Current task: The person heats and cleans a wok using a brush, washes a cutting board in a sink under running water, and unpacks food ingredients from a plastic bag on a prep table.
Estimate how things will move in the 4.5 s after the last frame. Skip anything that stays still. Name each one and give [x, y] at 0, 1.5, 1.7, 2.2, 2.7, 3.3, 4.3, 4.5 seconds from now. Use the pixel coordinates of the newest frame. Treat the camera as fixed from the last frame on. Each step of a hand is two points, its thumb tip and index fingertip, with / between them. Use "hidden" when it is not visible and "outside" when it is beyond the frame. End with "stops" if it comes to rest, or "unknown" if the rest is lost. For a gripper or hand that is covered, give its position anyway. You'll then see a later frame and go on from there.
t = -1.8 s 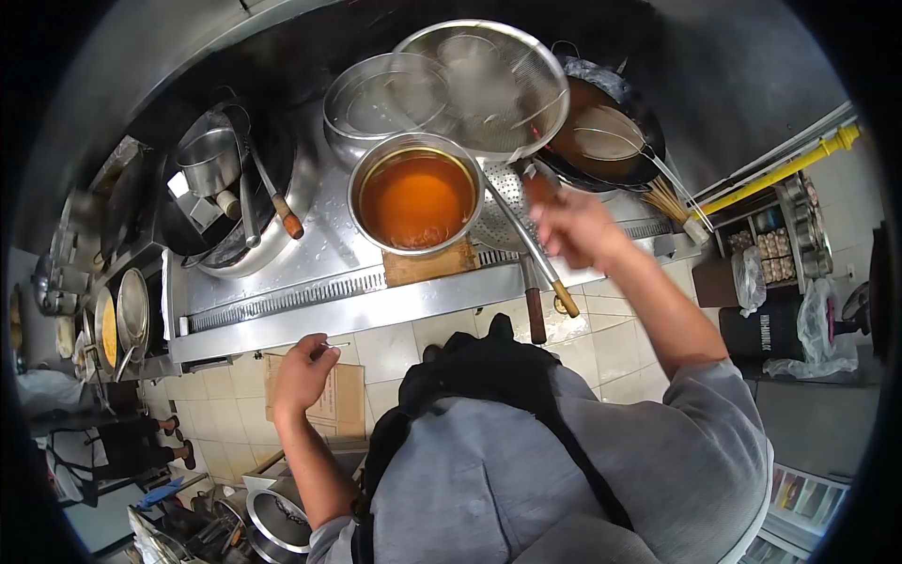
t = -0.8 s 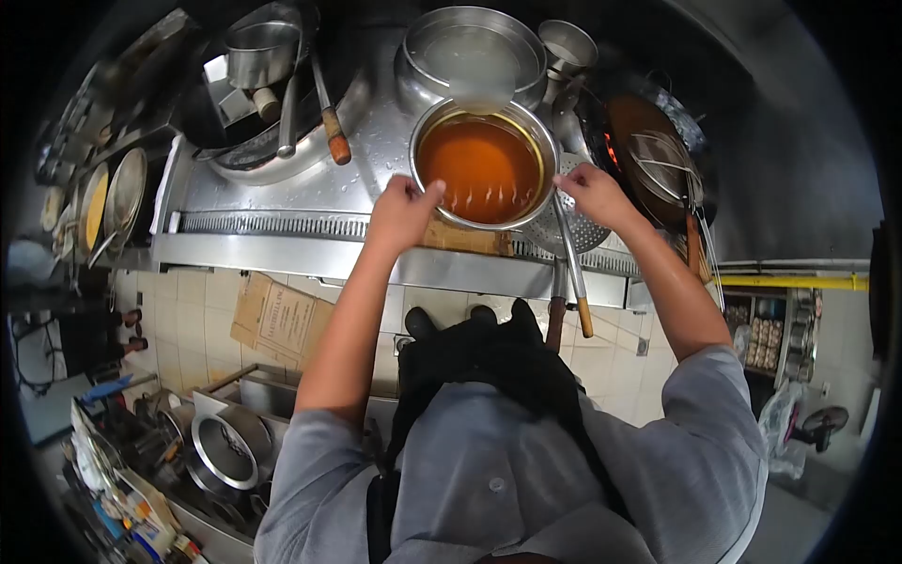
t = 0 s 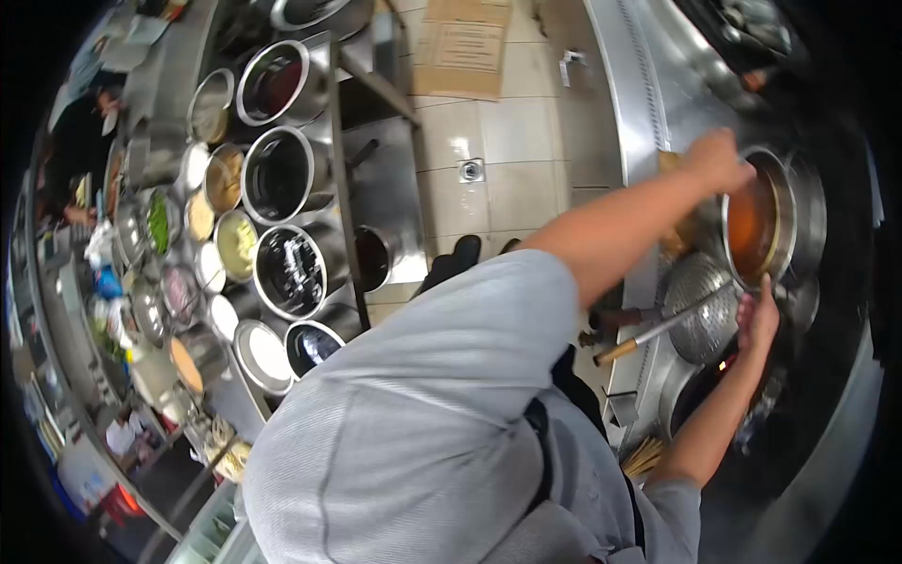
steel pot of amber oil: [754, 220] [753, 222] [749, 222] [774, 219] [618, 138] [426, 183] [384, 197] [379, 197]
left hand: [740, 172]/[724, 151] [732, 189]/[721, 171] [733, 190]/[722, 169] [744, 178]/[731, 157] [540, 153]/[514, 138] [409, 217]/[401, 222] [378, 273]/[396, 272] [375, 270]/[383, 268]
right hand: [760, 276]/[749, 286] [767, 275]/[761, 294] [761, 277]/[758, 285] [789, 281]/[788, 277] [708, 180]/[706, 169] [471, 170]/[474, 167] [411, 189]/[413, 185] [406, 192]/[409, 189]

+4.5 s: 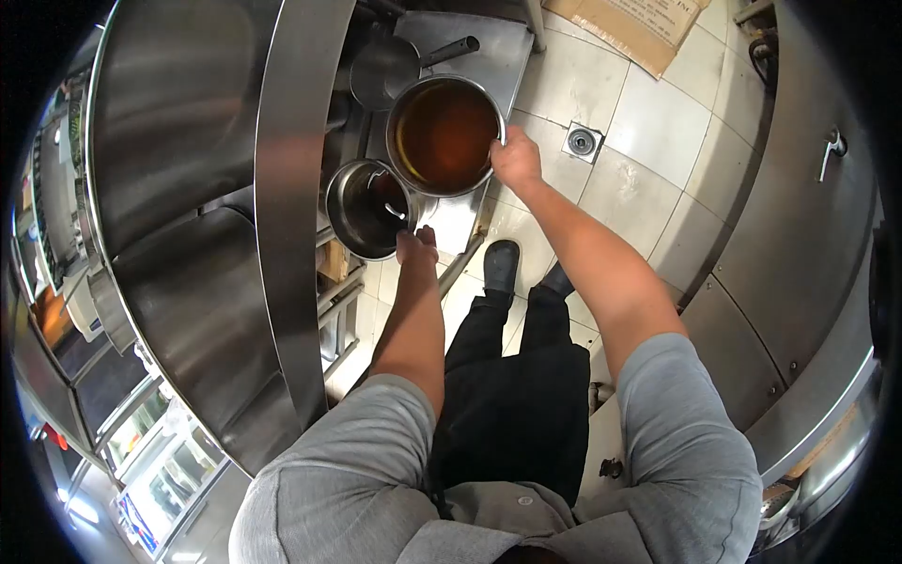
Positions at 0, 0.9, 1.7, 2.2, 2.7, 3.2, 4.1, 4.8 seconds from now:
steel pot of amber oil: [445, 135] [409, 130] [412, 157] stops
steel pot of dark oil: [371, 209] [415, 238] [597, 321] hidden hidden hidden hidden hidden
long steel ladle: [703, 542] [703, 542] [703, 542] [703, 542] outside outside outside outside
left hand: [399, 227]/[411, 227] [447, 266]/[452, 259] [533, 347]/[532, 348] unknown
right hand: [496, 142]/[502, 139] [452, 148]/[459, 139] [719, 230]/[718, 207] outside outside outside outside outside

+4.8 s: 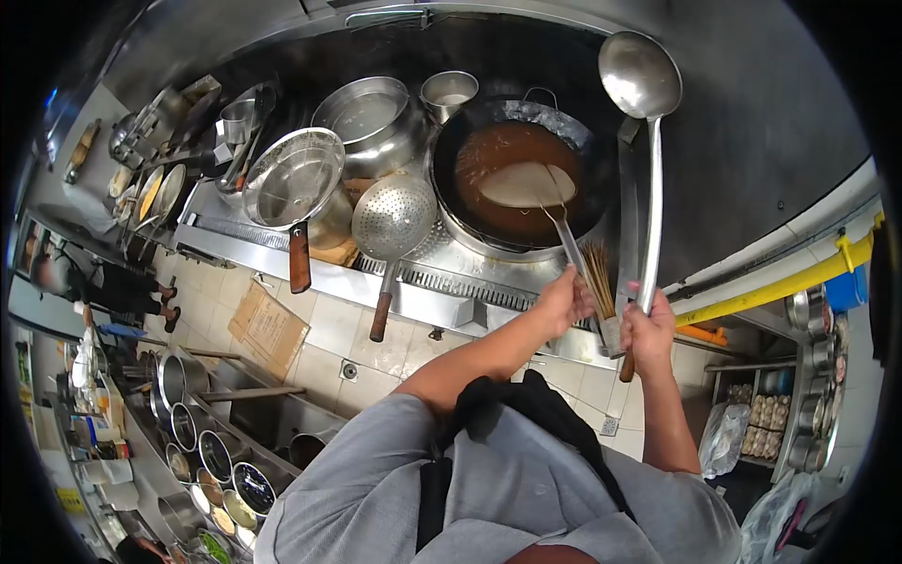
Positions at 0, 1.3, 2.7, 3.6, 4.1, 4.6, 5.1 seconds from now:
long steel ladle: [654, 183] [584, 206] hidden [551, 314] stops
fine mesh skimmer with wire handle: [528, 186] [290, 169] hidden [291, 170] stops
left hand: [570, 265]/[587, 288] [267, 287]/[252, 278] outside outside outside outside outside
right hand: [628, 307]/[629, 290] [591, 313]/[591, 294] [424, 507]/[397, 499] outside [411, 555]/[397, 537] [400, 526]/[397, 538] [448, 518]/[442, 496]

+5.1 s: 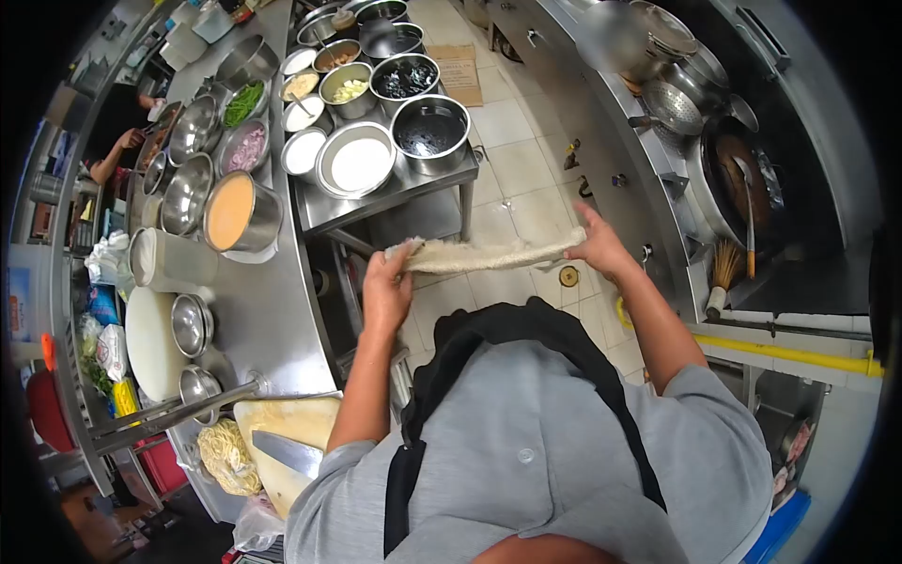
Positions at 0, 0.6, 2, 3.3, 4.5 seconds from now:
long steel ladle: [748, 206] [748, 206] [786, 211] [813, 118] [756, 19]
white cloth: [490, 255] [584, 252] [724, 182] [745, 155] [701, 60]
black wok: [740, 180] [740, 180] [747, 177] [754, 151] [711, 71]
left hand: [412, 271]/[396, 245] [560, 211]/[570, 215] [734, 171]/[736, 186] [749, 142]/[753, 150] [702, 44]/[715, 54]
right hand: [570, 245]/[578, 229] [605, 241]/[609, 244] [771, 234]/[776, 239] [826, 142]/[828, 145] [780, 41]/[784, 43]

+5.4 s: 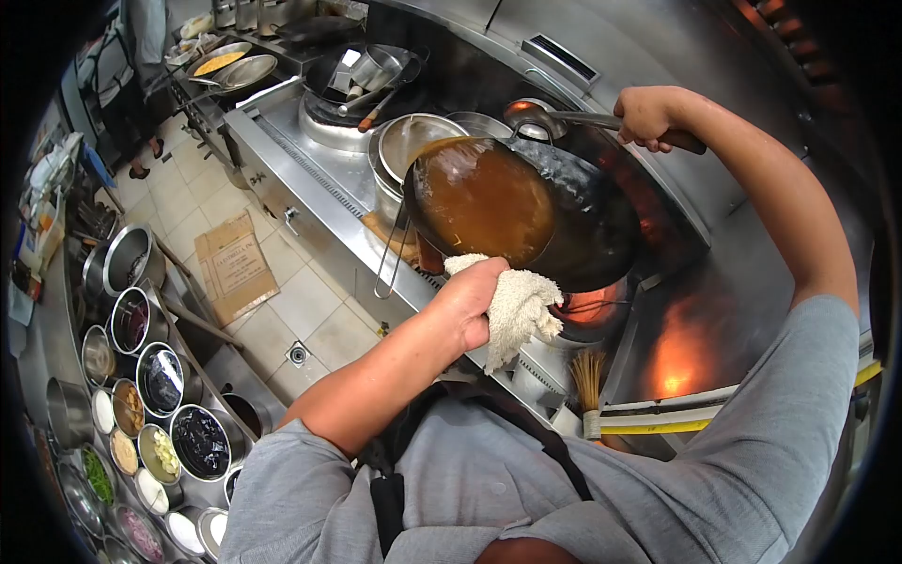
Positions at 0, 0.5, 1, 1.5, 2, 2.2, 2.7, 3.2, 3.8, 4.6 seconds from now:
long steel ladle: [581, 120] [576, 112] [568, 108] [562, 99] [546, 94] [538, 86] [507, 37] [623, 116] [506, 165] [609, 263]
white cloth: [517, 305] [526, 300] [536, 296] [561, 282] [575, 268] [572, 253] [522, 262] [541, 290] [556, 345] [491, 402]
black wok: [519, 211] [521, 208] [523, 205] [532, 196] [537, 186] [539, 176] [537, 136] [570, 203] [563, 284] [573, 274]
left hand: [514, 269]/[539, 271] [522, 264]/[546, 269] [530, 261]/[556, 265] [547, 249]/[581, 252] [556, 235]/[589, 235] [554, 220]/[587, 218] [508, 224]/[537, 227] [548, 267]/[550, 277] [563, 323]/[562, 334] [500, 397]/[506, 404]
right hand: [631, 139]/[634, 142] [621, 133]/[627, 131] [621, 126]/[621, 125] [613, 117]/[616, 112] [589, 93]/[603, 97] [577, 83]/[592, 84] [562, 37]/[563, 33] [642, 137]/[652, 144] [509, 174]/[515, 178] [630, 278]/[614, 278]

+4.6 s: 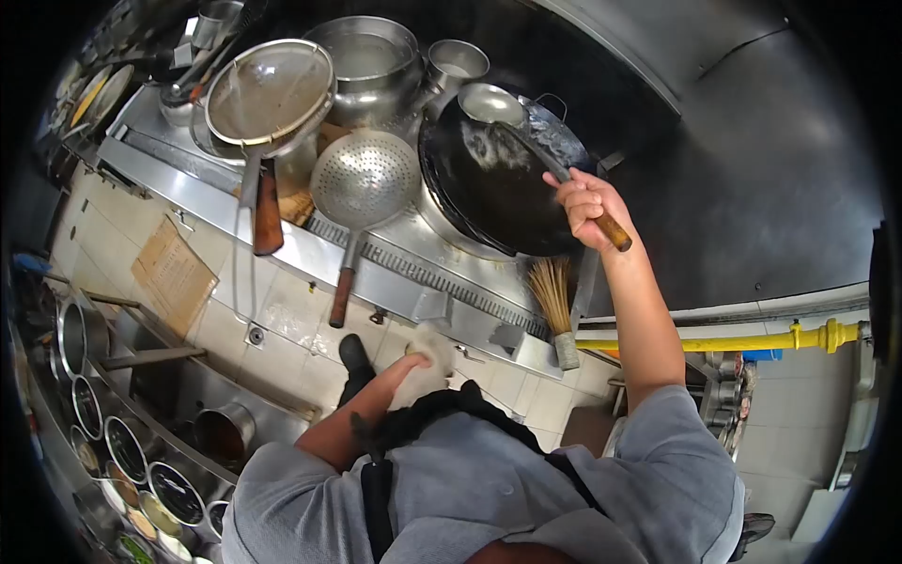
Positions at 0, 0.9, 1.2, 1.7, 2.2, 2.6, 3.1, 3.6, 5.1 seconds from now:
wire strainer with wooden handle: [264, 109] [264, 109] [264, 109] [250, 76] [217, 32] [272, 100] stops
long steel ladle: [538, 152] [542, 228] [546, 230] [546, 230] [546, 230] [546, 230] [516, 150] hidden [362, 204]
fine mesh skimmer with wire handle: [269, 93] [269, 93] [269, 93] [662, 168] [468, 62] [265, 112] [265, 112] hidden [261, 111]
white cloth: [427, 361] [261, 394] [215, 331] [253, 204] [164, 228] [220, 253] [235, 357] [289, 428] [289, 323]
left hand: [436, 354]/[448, 358] [245, 395]/[259, 358] [194, 328]/[205, 295] [240, 164]/[258, 151] [155, 202]/[185, 192] [203, 212]/[232, 218] [218, 330]/[239, 328] [277, 411]/[285, 406] [284, 295]/[304, 298]
right hand: [576, 170]/[549, 174] [502, 278]/[511, 248] [235, 193]/[213, 224] [638, 276]/[644, 260] [502, 235]/[492, 217] [320, 272]/[328, 253] [526, 229]/[528, 233] [382, 66]/[394, 64] [356, 281]/[365, 279]

